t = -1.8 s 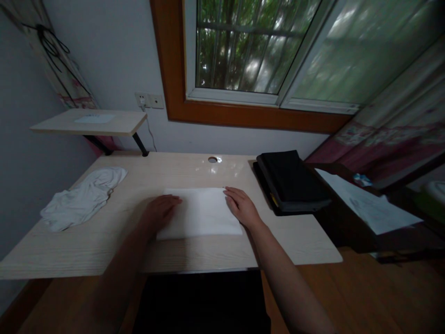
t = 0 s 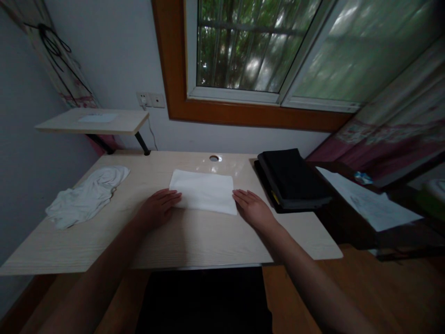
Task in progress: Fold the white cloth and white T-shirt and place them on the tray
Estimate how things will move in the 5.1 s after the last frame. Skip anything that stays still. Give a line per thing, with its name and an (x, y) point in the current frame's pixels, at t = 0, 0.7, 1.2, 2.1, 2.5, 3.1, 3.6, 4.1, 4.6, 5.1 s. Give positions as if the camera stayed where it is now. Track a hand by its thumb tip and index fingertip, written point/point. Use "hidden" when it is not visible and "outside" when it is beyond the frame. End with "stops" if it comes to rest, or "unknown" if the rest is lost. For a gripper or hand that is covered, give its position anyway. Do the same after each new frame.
folded white cloth: (202, 191) (201, 191) (201, 191) (201, 191) (203, 190) (194, 199) (193, 200) (193, 201) (192, 201) (188, 210)
left hand: (169, 207)/(182, 200) (194, 189)/(197, 178) (175, 185)/(175, 176) (182, 209)/(186, 194) (177, 201)/(182, 190) (163, 187)/(164, 178) (173, 190)/(170, 175) (177, 192)/(173, 176) (179, 186)/(168, 173) (176, 186)/(177, 181)
right hand: (243, 205)/(230, 197) (198, 189)/(202, 178) (216, 192)/(218, 180) (232, 190)/(231, 179) (227, 181)/(226, 175) (222, 209)/(223, 210) (209, 195)/(212, 197) (207, 202)/(214, 201) unknown

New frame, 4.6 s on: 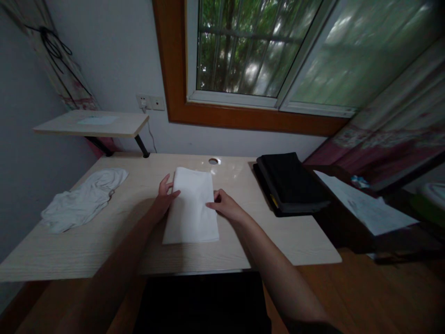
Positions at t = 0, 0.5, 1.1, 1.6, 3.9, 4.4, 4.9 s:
folded white cloth: (191, 205) (188, 214) (187, 215) (210, 203) hidden (293, 176) (296, 177)
left hand: (179, 189)/(168, 176) (175, 190)/(176, 184) (173, 190)/(174, 182) (171, 187)/(170, 179) (175, 189)/(178, 187) stops

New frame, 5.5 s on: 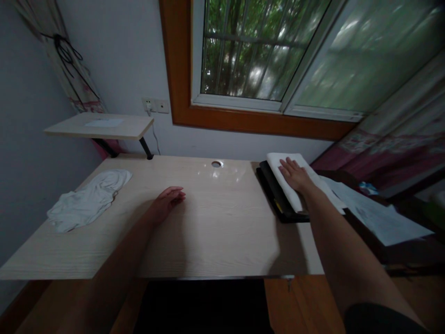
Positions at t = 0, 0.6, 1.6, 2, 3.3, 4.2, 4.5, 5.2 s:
white T-shirt: (88, 200) (88, 200) (88, 200) (88, 200) (194, 198) (214, 200) (212, 199) (212, 195)
left hand: (178, 192)/(181, 190) (178, 192)/(181, 189) (175, 192)/(177, 189) (139, 186)/(138, 183) (185, 210)/(182, 207) (173, 194)/(176, 188) (183, 203)/(189, 194) (179, 195)/(181, 196)
right hand: (281, 167)/(282, 161) (271, 167)/(272, 159) (222, 204)/(218, 194) (225, 203)/(220, 196) (218, 212)/(215, 196) (253, 191)/(247, 186) (229, 203)/(226, 198) (234, 197)/(229, 194)

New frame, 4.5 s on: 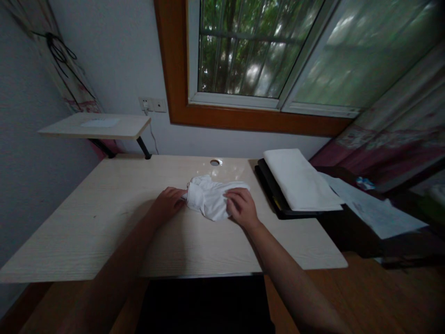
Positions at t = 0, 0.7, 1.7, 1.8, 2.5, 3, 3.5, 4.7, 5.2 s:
white T-shirt: (211, 197) (211, 193) (209, 196) (205, 198) (204, 183) (192, 189) (199, 199) (208, 198) (207, 201)
left hand: (182, 202)/(188, 193) (178, 195)/(180, 195) (176, 195)/(176, 192) (170, 190)/(169, 189) (196, 220)/(194, 195) (156, 184)/(158, 183) (173, 191)/(174, 192) (181, 199)/(183, 185) (184, 204)/(184, 194)
right hand: (229, 201)/(224, 196) (233, 194)/(228, 192) (200, 199)/(196, 193) (200, 191)/(197, 187) (226, 162)/(227, 160) (243, 164)/(245, 160) (250, 183)/(253, 182) (277, 188)/(277, 182) (237, 184)/(235, 183)

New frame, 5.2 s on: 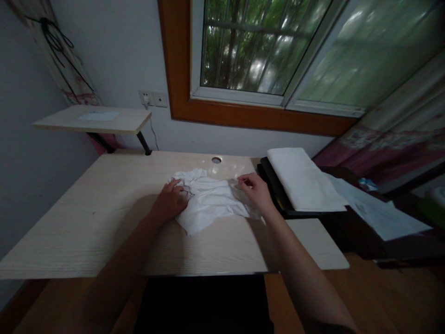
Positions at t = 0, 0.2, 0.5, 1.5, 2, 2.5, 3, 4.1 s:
white T-shirt: (210, 199) (209, 201) (209, 203) (213, 189) (212, 193) (216, 206) (215, 213) (210, 210)
left hand: (185, 202)/(185, 191) (188, 206)/(190, 200) (193, 213)/(194, 204) (131, 182)/(132, 176) (159, 195)/(160, 202) (173, 199)/(173, 206) (174, 198)/(177, 190) (150, 184)/(149, 185)
right hand: (240, 183)/(238, 182) (208, 187)/(202, 180) (197, 185)/(192, 179) (273, 165)/(277, 163) (221, 188)/(217, 178) (231, 206)/(229, 206) (230, 200)/(227, 188) (228, 185)/(231, 180)

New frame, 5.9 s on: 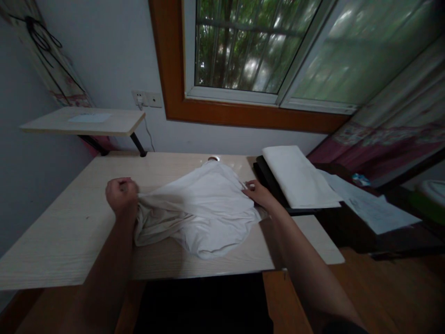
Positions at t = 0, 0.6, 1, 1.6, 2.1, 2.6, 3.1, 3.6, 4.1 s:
white T-shirt: (205, 209) (195, 205) (184, 207) (183, 201) (188, 196) (195, 189) (196, 187) (199, 187) (195, 197)
right hand: (243, 191)/(246, 185) (215, 215)/(209, 202) (206, 217)/(198, 208) (228, 198)/(221, 194) (249, 187)/(247, 184) (261, 185)/(261, 189) (261, 183)/(261, 188) (255, 184)/(252, 184) (232, 202)/(234, 194)

